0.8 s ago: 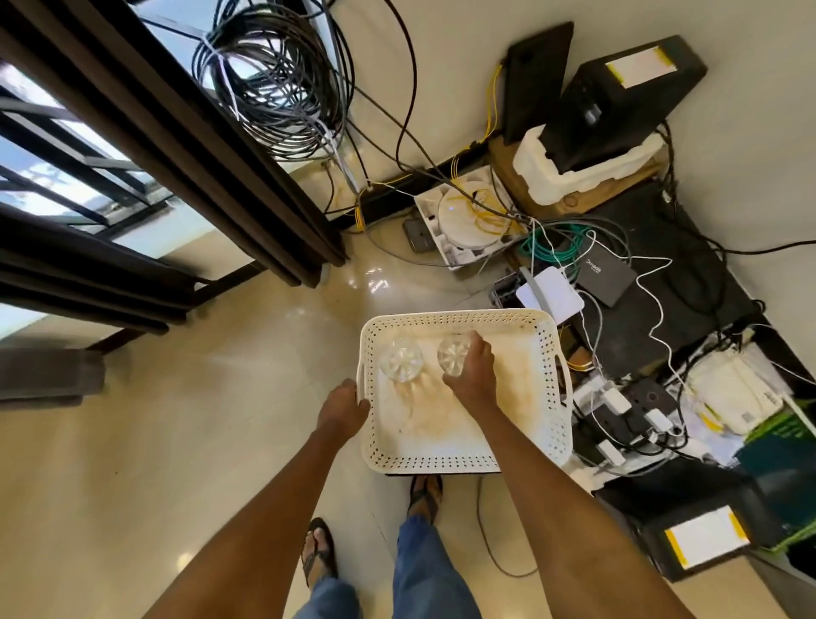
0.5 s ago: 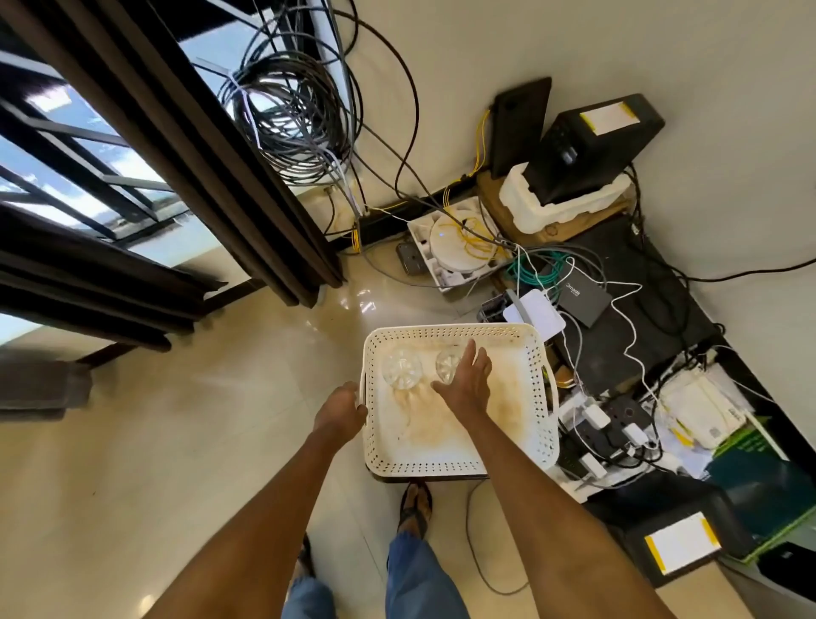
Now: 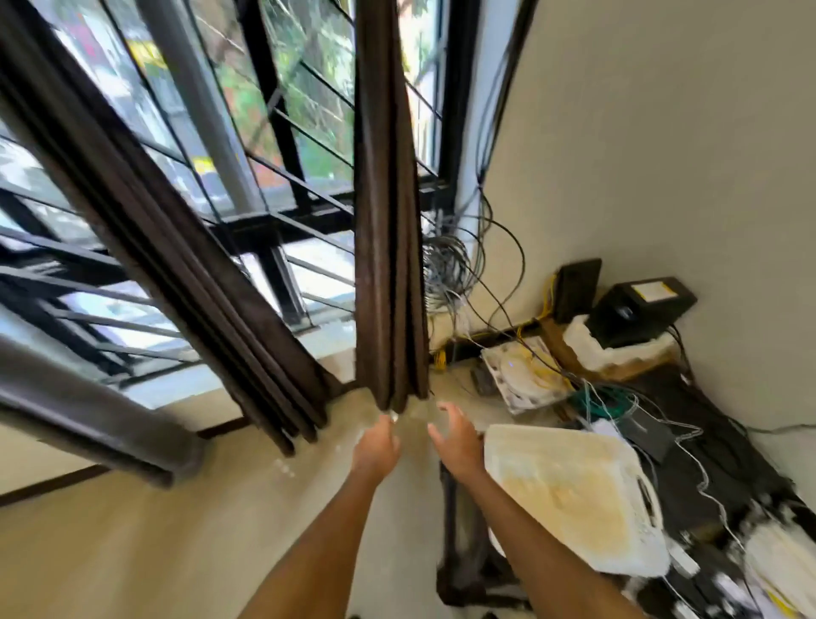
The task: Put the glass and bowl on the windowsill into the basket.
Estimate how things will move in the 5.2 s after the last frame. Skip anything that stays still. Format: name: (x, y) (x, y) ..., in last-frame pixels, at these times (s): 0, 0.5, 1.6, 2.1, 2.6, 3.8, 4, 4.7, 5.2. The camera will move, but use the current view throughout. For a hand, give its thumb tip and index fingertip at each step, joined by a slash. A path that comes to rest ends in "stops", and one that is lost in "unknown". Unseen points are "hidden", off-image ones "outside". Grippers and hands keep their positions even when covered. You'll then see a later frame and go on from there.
clear cut-pattern drinking glass: hidden hidden hidden (331, 325) (334, 326) (431, 449) (481, 466) (530, 512) (524, 499)
left hand: (392, 438)/(387, 425) (267, 431)/(269, 418) (311, 354)/(311, 351) (313, 352)/(303, 348) (319, 367)/(302, 355) (385, 454)/(388, 441) (444, 473)/(444, 467) (492, 478)/(491, 488) (491, 474)/(482, 472)
right hand: (428, 427)/(436, 408) (295, 404)/(302, 387) (318, 349)/(324, 340) (325, 338)/(343, 328) (325, 334)/(344, 327) (412, 458)/(443, 449) (460, 473)/(492, 462) (512, 528)/(543, 507) (505, 474)/(537, 468)

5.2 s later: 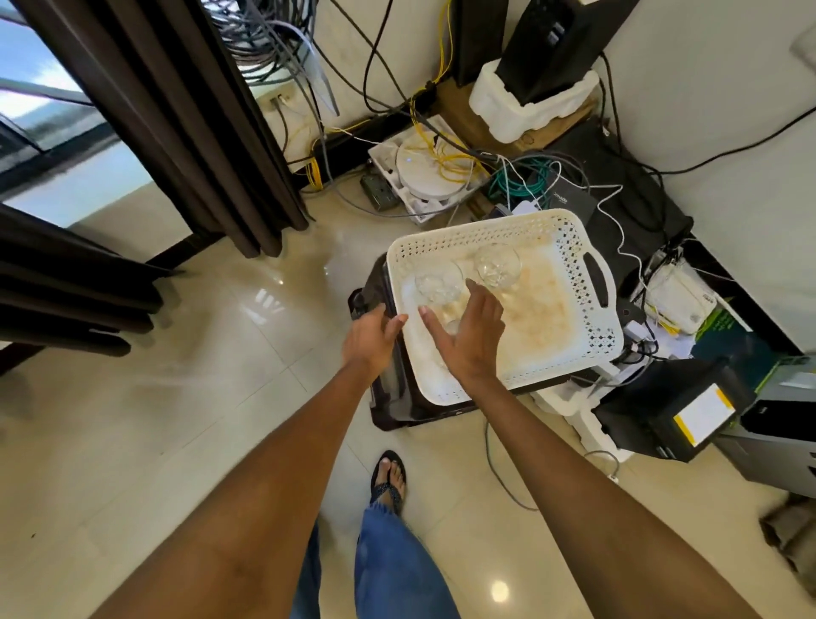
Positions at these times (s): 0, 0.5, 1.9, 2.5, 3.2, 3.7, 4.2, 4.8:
small pale lavender bowl: (191, 114) (191, 114) (191, 114) (165, 117) (129, 256) (348, 257) (551, 309) (532, 325)
left hand: (403, 311)/(391, 311) (186, 321)/(190, 305) (114, 207)/(82, 186) (123, 205)/(84, 191) (106, 267)/(118, 274) (323, 265)/(319, 295) (512, 306)/(508, 310) (506, 334)/(503, 320)
right hand: (423, 307)/(466, 285) (211, 270)/(247, 251) (158, 139)/(188, 150) (168, 142)/(192, 147) (160, 258)/(173, 257) (394, 258)/(395, 252) (576, 315)/(577, 316) (552, 328)/(554, 322)

